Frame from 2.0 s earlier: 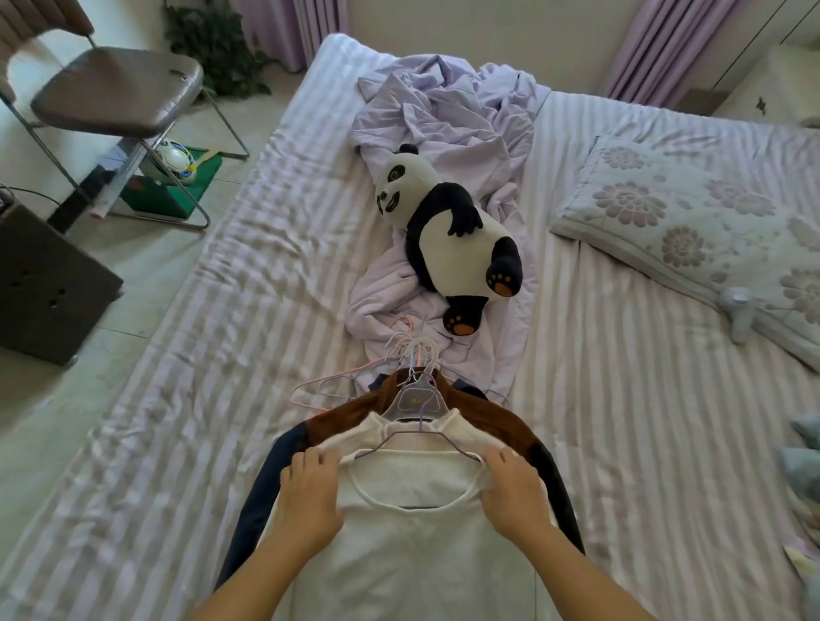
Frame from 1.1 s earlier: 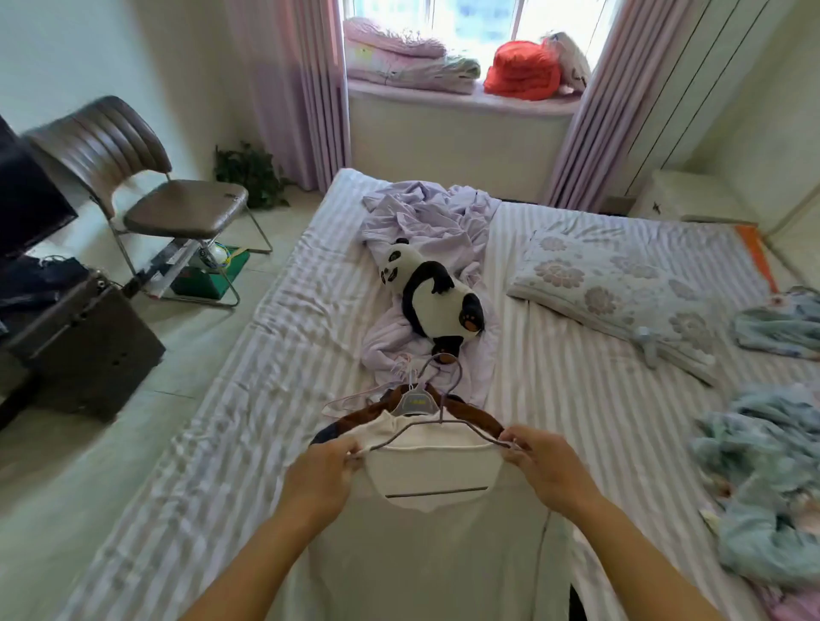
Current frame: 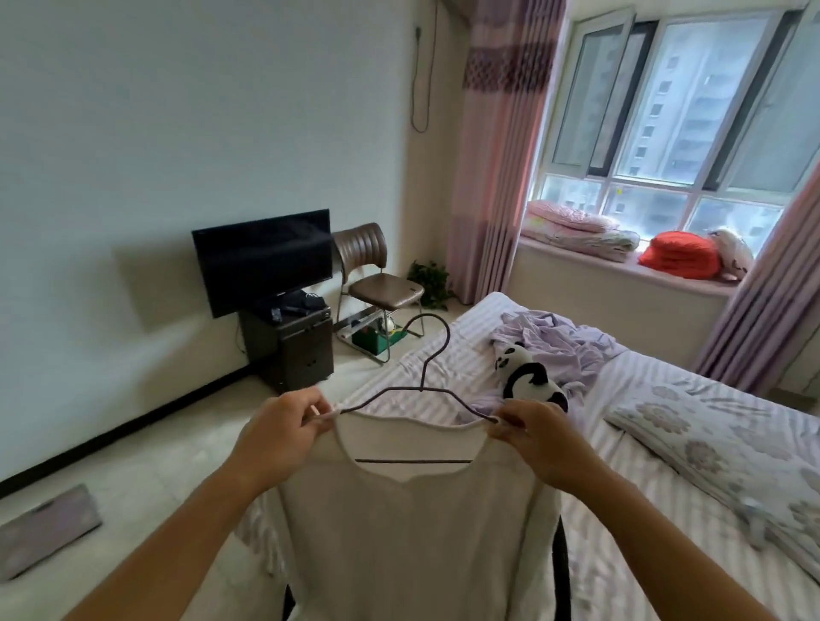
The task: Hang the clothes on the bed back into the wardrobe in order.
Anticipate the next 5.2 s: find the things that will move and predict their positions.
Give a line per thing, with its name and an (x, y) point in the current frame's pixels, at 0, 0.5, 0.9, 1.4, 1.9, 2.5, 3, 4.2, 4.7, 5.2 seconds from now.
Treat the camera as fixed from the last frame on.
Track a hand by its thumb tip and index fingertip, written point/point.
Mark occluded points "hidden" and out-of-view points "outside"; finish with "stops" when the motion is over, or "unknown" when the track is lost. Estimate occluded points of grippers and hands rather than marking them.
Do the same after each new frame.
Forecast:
white long-sleeved top on a purple wire hanger: (416, 544) outside outside hidden hidden hidden hidden hidden hidden hidden
left hand: (340, 414)/(331, 422) (22, 546)/(18, 567) unknown
right hand: (491, 430)/(500, 435) (335, 458)/(325, 464) outside unknown

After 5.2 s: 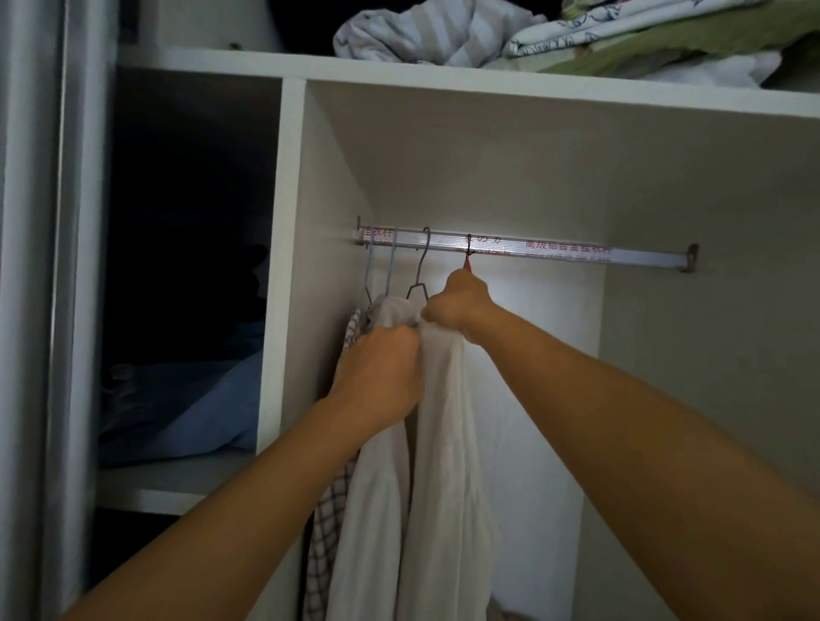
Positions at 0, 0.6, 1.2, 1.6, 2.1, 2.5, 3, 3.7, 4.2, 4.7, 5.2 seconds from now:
white long-sleeved top on a purple wire hanger: (446, 480) (421, 534) (421, 534) (421, 534) hidden hidden hidden hidden hidden hidden hidden
left hand: (412, 356)/(415, 365) (443, 378)/(433, 388) outside/(551, 618) outside unknown
right hand: (429, 308)/(441, 303) (459, 377)/(458, 390) outside outside unknown

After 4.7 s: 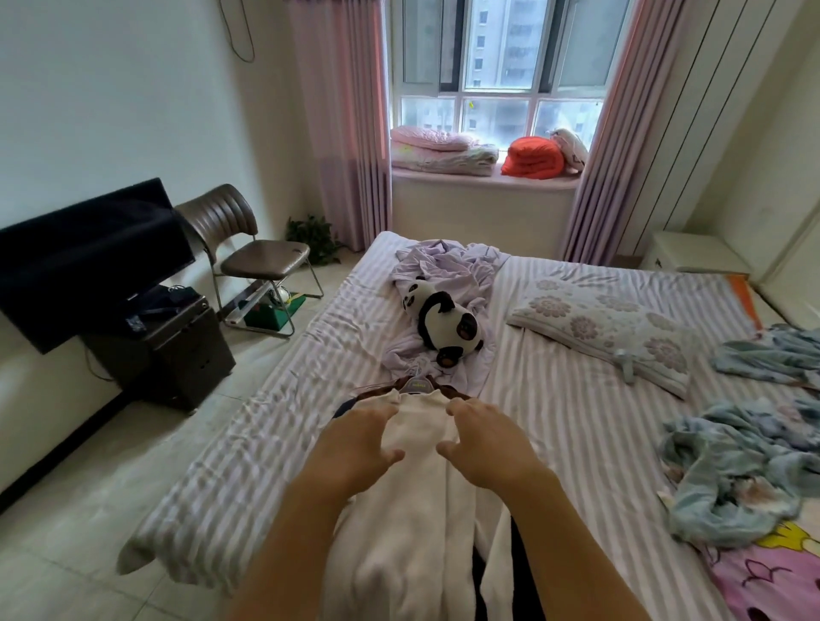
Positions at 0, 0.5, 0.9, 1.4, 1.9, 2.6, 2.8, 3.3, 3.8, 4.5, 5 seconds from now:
cream high-neck sweater on a white plastic hanger: (416, 512) (416, 512) (416, 512) (414, 481) (418, 497) (413, 463) (410, 454) (395, 426) (379, 464) outside hidden
left hand: (407, 446)/(402, 394) (390, 374)/(392, 351) (385, 367)/(386, 357) (391, 388)/(392, 378) (382, 397)/(388, 391) (363, 374)/(370, 375) (356, 369)/(359, 364) (331, 339)/(331, 341) (292, 392)/(280, 399) unknown
right hand: (434, 438)/(445, 407) (429, 367)/(440, 356) (432, 358)/(440, 355) (437, 389)/(441, 383) (441, 396)/(444, 396) (444, 378)/(444, 379) (445, 367)/(444, 367) (434, 324)/(441, 325) (414, 331)/(437, 330) outside unknown

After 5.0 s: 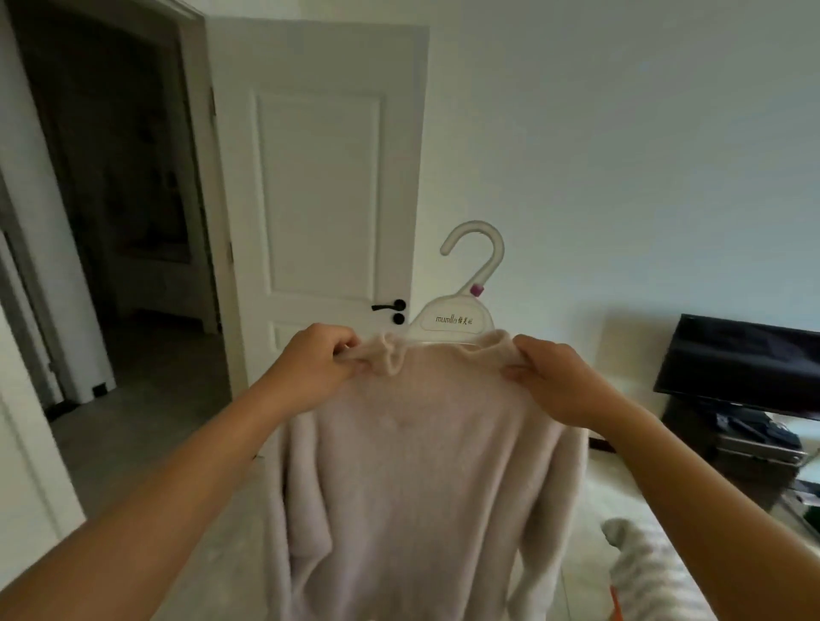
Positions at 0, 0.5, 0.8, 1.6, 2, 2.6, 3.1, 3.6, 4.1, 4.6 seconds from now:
cream high-neck sweater on a white plastic hanger: (416, 493) (165, 482) (34, 481) outside outside outside outside outside outside outside
left hand: (376, 361)/(367, 368) (58, 356)/(46, 366) outside outside outside outside outside unknown
right hand: (510, 367)/(530, 374) (242, 334)/(248, 340) (88, 323)/(83, 326) outside outside outside outside unknown

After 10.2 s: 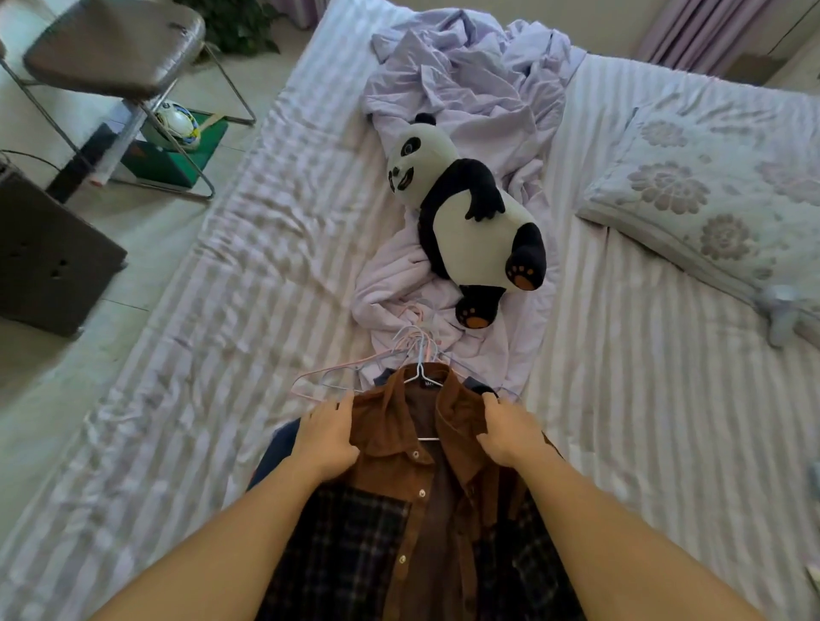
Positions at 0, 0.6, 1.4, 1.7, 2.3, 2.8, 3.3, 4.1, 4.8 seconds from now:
brown and dark plaid shirt on a wire hanger: (423, 512) (419, 522) (432, 615) outside hidden hidden hidden hidden hidden
left hand: (357, 447)/(355, 394) (353, 416)/(355, 419) (294, 561)/(294, 579) outside unknown
right hand: (477, 428)/(484, 404) (486, 416)/(489, 421) (564, 612)/outside outside unknown

